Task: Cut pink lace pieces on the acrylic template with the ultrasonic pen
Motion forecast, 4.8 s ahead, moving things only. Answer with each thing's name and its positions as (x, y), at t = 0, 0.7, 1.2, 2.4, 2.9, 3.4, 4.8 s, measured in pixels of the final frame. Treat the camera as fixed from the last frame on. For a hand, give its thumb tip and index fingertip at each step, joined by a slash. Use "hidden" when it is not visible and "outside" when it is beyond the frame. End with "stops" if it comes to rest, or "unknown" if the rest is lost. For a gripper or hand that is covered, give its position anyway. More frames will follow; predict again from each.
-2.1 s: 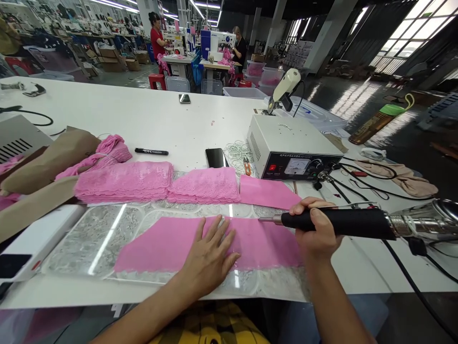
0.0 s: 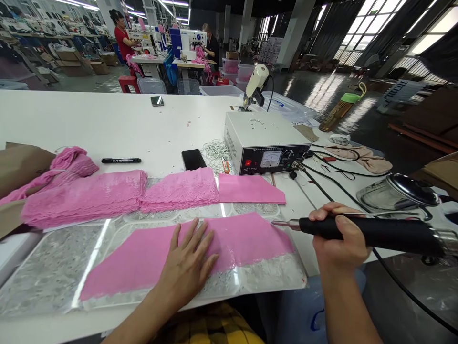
black ultrasonic pen: (366, 231) (374, 236) (408, 256) (420, 272) (379, 282) (332, 294) hidden
pink lined lace piece: (249, 239) (249, 239) (249, 239) (251, 235) (243, 225) (174, 260) (144, 274)
pink lined lace piece: (135, 260) (135, 260) (135, 260) (135, 260) (135, 260) (135, 260) (139, 282)
left hand: (212, 250)/(214, 232) (210, 250)/(215, 231) (210, 250)/(214, 230) (238, 262)/(243, 248) (289, 250)/(287, 253) (134, 241)/(131, 245) (89, 303)/(107, 284)
right hand: (335, 219)/(334, 215) (342, 225)/(342, 223) (367, 238)/(367, 234) (398, 255)/(396, 249) unknown

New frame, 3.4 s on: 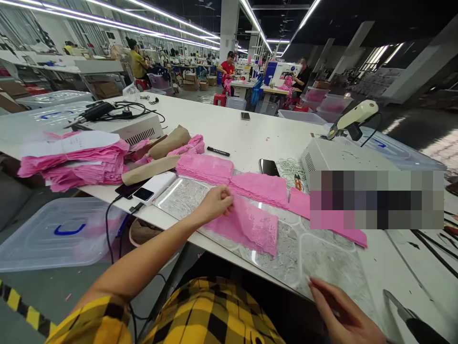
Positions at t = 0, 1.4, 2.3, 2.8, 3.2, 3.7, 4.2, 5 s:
pink lined lace piece: (250, 225) (233, 223) (233, 157) (208, 168) (203, 165) stops
pink lined lace piece: (222, 227) (229, 223) (227, 157) (205, 167) hidden hidden hidden hidden
pink lace piece: hidden hidden hidden hidden hidden hidden (251, 181) (222, 209)
left hand: (233, 198)/(232, 198) (197, 220)/(204, 216) (198, 143)/(200, 146) (189, 164)/(192, 165) (236, 179)/(235, 182) (243, 174)/(243, 170) (223, 181)/(224, 185) (232, 188)/(233, 185)
right hand: (313, 292)/(311, 284) (262, 253)/(258, 245) (255, 150)/(257, 155) (241, 175)/(239, 177) (263, 191)/(260, 190) (251, 190)/(255, 187) (269, 197)/(262, 194) (260, 198)/(260, 194)

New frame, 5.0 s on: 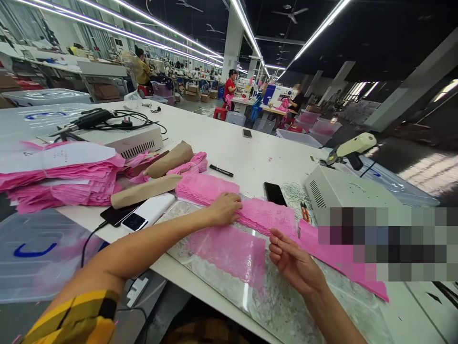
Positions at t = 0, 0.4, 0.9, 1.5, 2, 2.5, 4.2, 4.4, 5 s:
pink lace piece: (266, 215) (268, 215) (267, 215) (268, 214) (303, 222) (317, 279) (318, 300) stops
plain pink fabric piece: hidden hidden hidden hidden hidden hidden (348, 252) (343, 250) (333, 305)
plain pink fabric piece: hidden hidden hidden hidden hidden hidden (348, 250) (343, 249) (333, 303)
left hand: (238, 217)/(239, 213) (240, 209)/(238, 211) (247, 203)/(246, 206) (251, 214)/(253, 202) (302, 237)/(285, 221) (288, 275)/(288, 279) unknown
right hand: (276, 239)/(273, 231) (282, 238)/(277, 228) (277, 231)/(273, 225) (285, 209)/(281, 207) (333, 212)/(333, 211) (384, 313)/(380, 318) (347, 271)/(342, 260) (350, 268)/(342, 263) outside/(356, 333)

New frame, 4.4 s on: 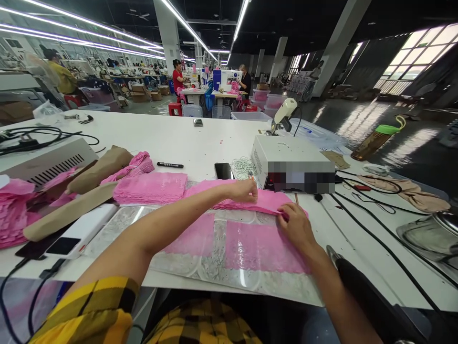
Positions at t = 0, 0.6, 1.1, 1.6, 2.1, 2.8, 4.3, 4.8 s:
plain pink fabric piece: (272, 202) (264, 247) (266, 247) (263, 248) (264, 248) (260, 240) (258, 235) (258, 251)
plain pink fabric piece: (272, 201) (264, 244) (266, 245) (264, 246) (265, 246) (260, 238) (257, 234) (256, 234)
left hand: (256, 203)/(254, 202) (242, 259)/(238, 260) (242, 256)/(238, 260) (243, 258)/(238, 260) (248, 262)/(245, 260) (274, 266)/(270, 265) (281, 263)/(278, 268) (277, 250)/(276, 257)
right hand: (278, 213)/(275, 212) (290, 267)/(279, 258) (292, 269)/(278, 258) (292, 269)/(278, 258) (292, 269)/(277, 256) (297, 270)/(286, 260) (296, 265)/(291, 268) (299, 251)/(289, 245)

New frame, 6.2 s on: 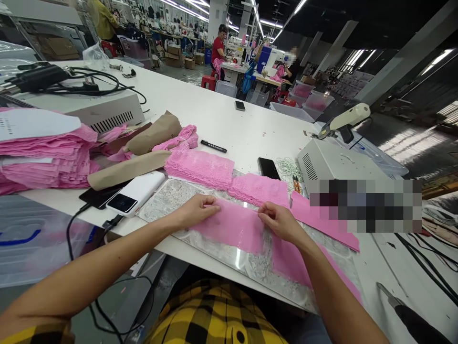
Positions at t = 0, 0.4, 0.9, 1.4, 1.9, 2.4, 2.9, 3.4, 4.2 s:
plain pink fabric piece: (308, 266) (308, 266) (308, 266) (308, 266) (308, 266) (308, 266) (308, 266) (318, 259) (307, 257)
plain pink fabric piece: (230, 225) (230, 224) (229, 224) (230, 227) (229, 223) (229, 222) (229, 223) (227, 220) (221, 216)
left hand: (225, 209)/(213, 215) (216, 205)/(207, 209) (214, 206)/(212, 212) (208, 210)/(212, 208) (205, 223)/(216, 215) (205, 222)/(218, 213) (204, 221)/(219, 213) (238, 239)/(249, 228) (274, 258)/(286, 245)
right hand: (259, 213)/(260, 218) (259, 214)/(257, 214) (263, 253)/(254, 249) (265, 259)/(255, 253) (267, 254)/(254, 251) (270, 255)/(258, 250) (271, 257)/(257, 252) (314, 273)/(306, 261) (354, 288)/(350, 274)

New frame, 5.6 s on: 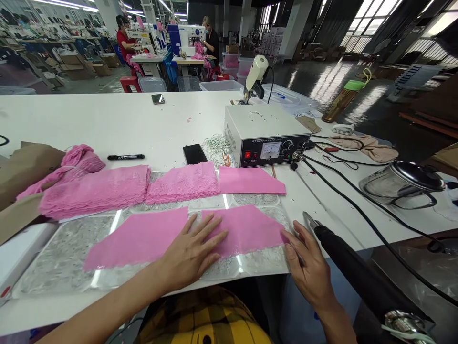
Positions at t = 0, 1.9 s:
left hand: (217, 253)/(228, 232) (267, 270)/(273, 243)

